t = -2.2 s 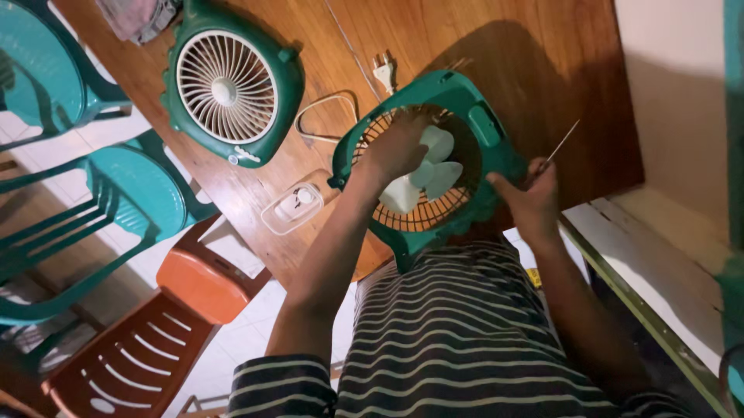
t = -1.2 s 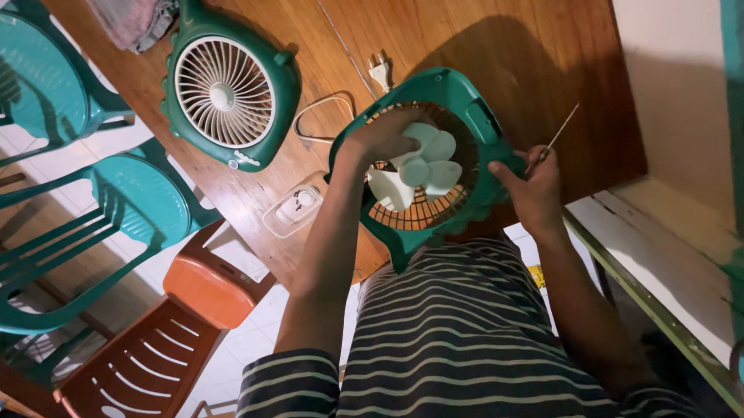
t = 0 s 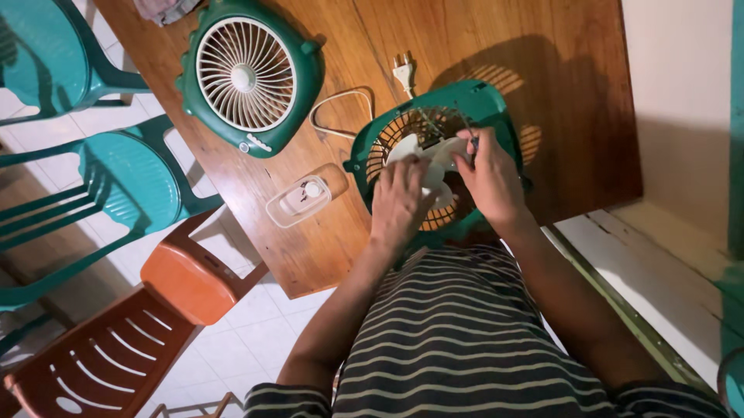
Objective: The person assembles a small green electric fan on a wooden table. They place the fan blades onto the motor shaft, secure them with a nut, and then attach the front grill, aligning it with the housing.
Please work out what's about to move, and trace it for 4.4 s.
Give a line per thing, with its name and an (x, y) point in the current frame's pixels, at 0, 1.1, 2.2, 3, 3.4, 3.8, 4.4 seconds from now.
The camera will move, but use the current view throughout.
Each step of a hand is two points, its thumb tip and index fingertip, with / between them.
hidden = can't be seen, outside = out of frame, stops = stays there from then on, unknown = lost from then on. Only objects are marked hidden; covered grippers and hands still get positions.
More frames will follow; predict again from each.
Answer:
green fan rear housing with white blades: (435, 165) (430, 174) (437, 185) (433, 190) (434, 194) stops
screwdriver: (472, 138) (459, 166) (458, 172) (455, 159) (454, 164) (463, 176) (453, 173)
left hand: (439, 193)/(426, 155) (427, 204)/(431, 170) (423, 139)/(437, 126) (423, 147)/(438, 136) (422, 151)/(431, 141) (425, 153)/(432, 142) (425, 159)/(434, 146)
right hand: (453, 156)/(469, 137) (466, 168)/(467, 158) (459, 176)/(463, 174) (459, 167)/(462, 171) (457, 173)/(464, 176) (462, 189)/(464, 187) (462, 182)/(465, 186)

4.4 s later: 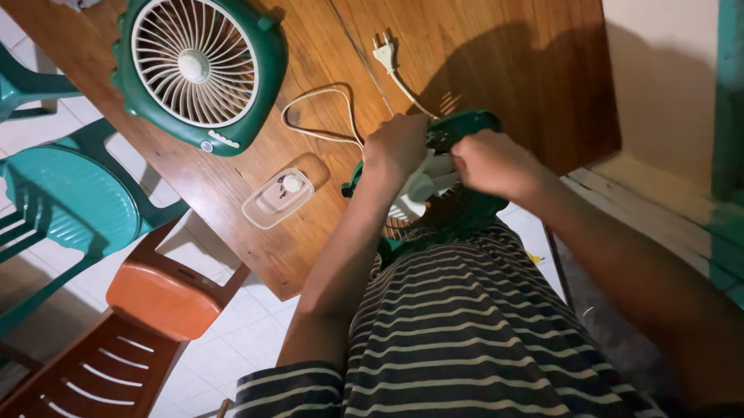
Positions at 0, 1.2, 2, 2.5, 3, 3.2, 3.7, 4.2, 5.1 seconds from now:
screwdriver: (451, 154) (443, 154) (449, 157) (433, 150) (453, 165) (450, 159) (445, 159) (439, 158) (442, 170)
right hand: (462, 163)/(465, 167) (457, 165)/(458, 168) (453, 164)/(460, 170) (453, 162)/(455, 163) (463, 178)/(460, 175) (461, 173)/(464, 177) (460, 168)/(463, 170) (453, 172)/(458, 174) (444, 184)/(449, 179)

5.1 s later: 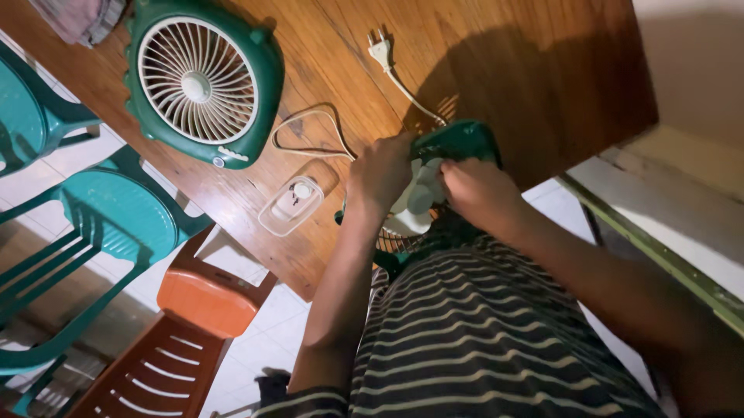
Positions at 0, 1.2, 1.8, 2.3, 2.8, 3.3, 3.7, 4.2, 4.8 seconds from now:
green fan rear housing with white blades: (423, 195) (428, 168) (420, 171) (430, 161) (420, 177) (422, 179) (426, 182) (438, 178) (438, 177)
screwdriver: (439, 170) (477, 153) (484, 140) (480, 160) (469, 156) (445, 157) (443, 169) (438, 178) (436, 176)
left hand: (405, 153)/(416, 137) (340, 167)/(303, 149) (377, 191)/(354, 160) (399, 210)/(385, 166) (387, 189)/(359, 160) (391, 194)/(359, 165) (400, 196)/(367, 166) (402, 193)/(370, 167) (404, 194)/(374, 164)
right hand: (442, 184)/(448, 177) (445, 178)/(475, 158) (449, 174)/(477, 155) (433, 190)/(463, 164) (482, 166)/(470, 143) (453, 159)/(454, 146) (452, 179)/(453, 166) (442, 184)/(446, 174) (440, 179)/(449, 172)

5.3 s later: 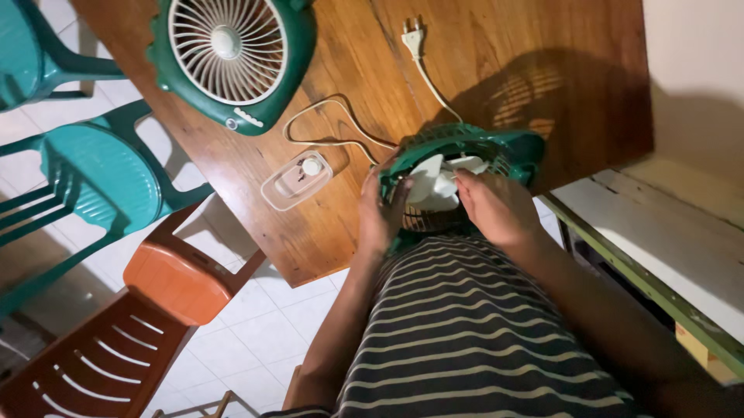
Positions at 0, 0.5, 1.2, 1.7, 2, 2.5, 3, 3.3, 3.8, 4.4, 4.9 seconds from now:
green fan rear housing with white blades: (453, 180) (453, 180) (454, 179) (454, 179) (455, 181) (455, 179) (457, 167) (450, 155) (438, 136) (425, 165) (427, 178)
screwdriver: (452, 175) (444, 171) (448, 175) (455, 177) (454, 183) (448, 180) (525, 162) (570, 132) (536, 139) (427, 166) (429, 192)
left hand: (410, 183)/(395, 162) (408, 183)/(393, 155) (409, 184)/(396, 157) (408, 187)/(394, 154) (410, 188)/(397, 164) (409, 189)/(394, 157) (418, 139)/(415, 109) (445, 106)/(433, 56) (399, 179)/(378, 153) (393, 190)/(377, 145) (396, 209)/(392, 159)
right hand: (458, 184)/(458, 179) (447, 179)/(450, 175) (451, 185)/(454, 174) (464, 198)/(464, 187) (459, 202)/(458, 182) (451, 202)/(451, 182) (528, 172)/(532, 167) (536, 144)/(560, 133) (500, 147)/(512, 133) (427, 176)/(430, 166) (432, 199)/(437, 188)

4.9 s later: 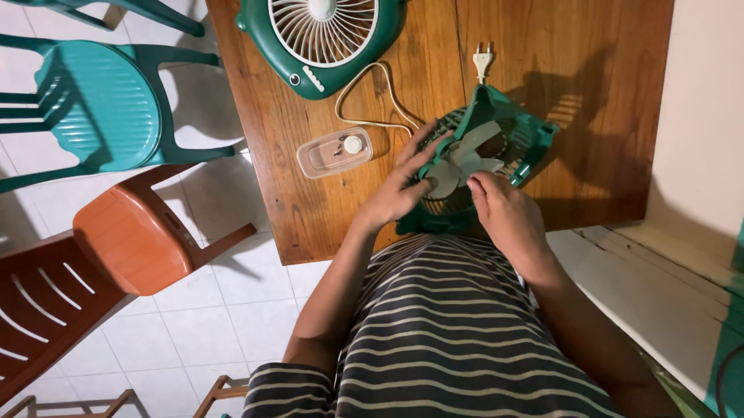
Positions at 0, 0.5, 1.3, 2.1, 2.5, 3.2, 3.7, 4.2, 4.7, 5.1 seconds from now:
green fan rear housing with white blades: (473, 163) (475, 159) (482, 161) (444, 136) (446, 146) (460, 164) (468, 177) (468, 181) (467, 185) (462, 190)
screwdriver: (468, 178) (462, 179) (515, 159) (554, 168) (551, 158) (542, 206) (474, 175) (475, 182) (470, 184) (463, 186)
left hand: (431, 187)/(449, 135) (426, 190)/(445, 138) (449, 201)/(456, 141) (393, 158)/(376, 129) (400, 162)/(341, 136) (408, 172)/(431, 132) (417, 190)/(438, 147) (417, 192)/(439, 152) (411, 188)/(432, 153) (410, 186)/(422, 154)
right hand: (470, 184)/(475, 177) (461, 190)/(469, 179) (513, 166)/(522, 156) (524, 175)/(546, 171) (509, 162)/(539, 155) (528, 215)/(532, 204) (482, 190)/(481, 177) (482, 182)/(477, 179) (477, 185)/(472, 178) (465, 200)/(463, 186)

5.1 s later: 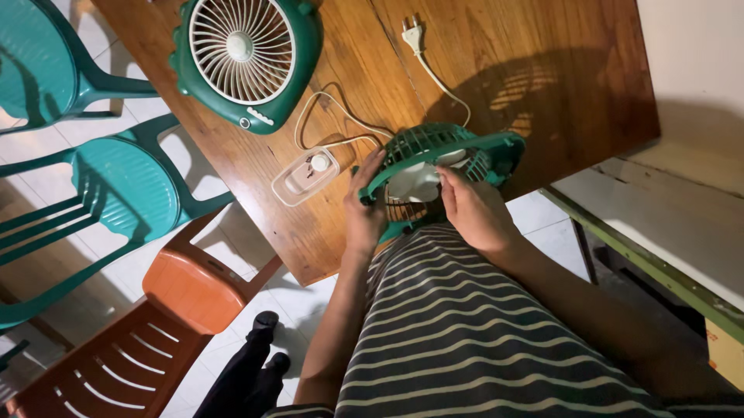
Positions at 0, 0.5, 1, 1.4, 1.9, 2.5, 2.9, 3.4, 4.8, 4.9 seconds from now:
green fan rear housing with white blades: (437, 174) (440, 171) (441, 170) (438, 168) (435, 169) (433, 173) (434, 173) (436, 175) (438, 162) (441, 160)
screwdriver: (438, 170) (433, 177) (435, 170) (438, 169) (433, 166) (428, 163) (462, 161) (456, 166) (447, 176) (419, 185)
left hand: (385, 187)/(382, 155) (383, 188)/(390, 151) (387, 187)/(391, 149) (385, 187)/(388, 148) (381, 183)/(382, 150) (377, 180)/(375, 155) (380, 182)/(379, 156) (379, 183)/(380, 158) (379, 178)/(380, 142) (382, 172)/(384, 135)
right hand: (443, 184)/(439, 169) (440, 197)/(436, 178) (440, 186)/(437, 167) (442, 177)/(440, 162) (438, 182)/(436, 164) (433, 174)/(431, 161) (472, 172)/(470, 157) (466, 180)/(460, 154) (458, 198)/(450, 177) (437, 204)/(425, 183)

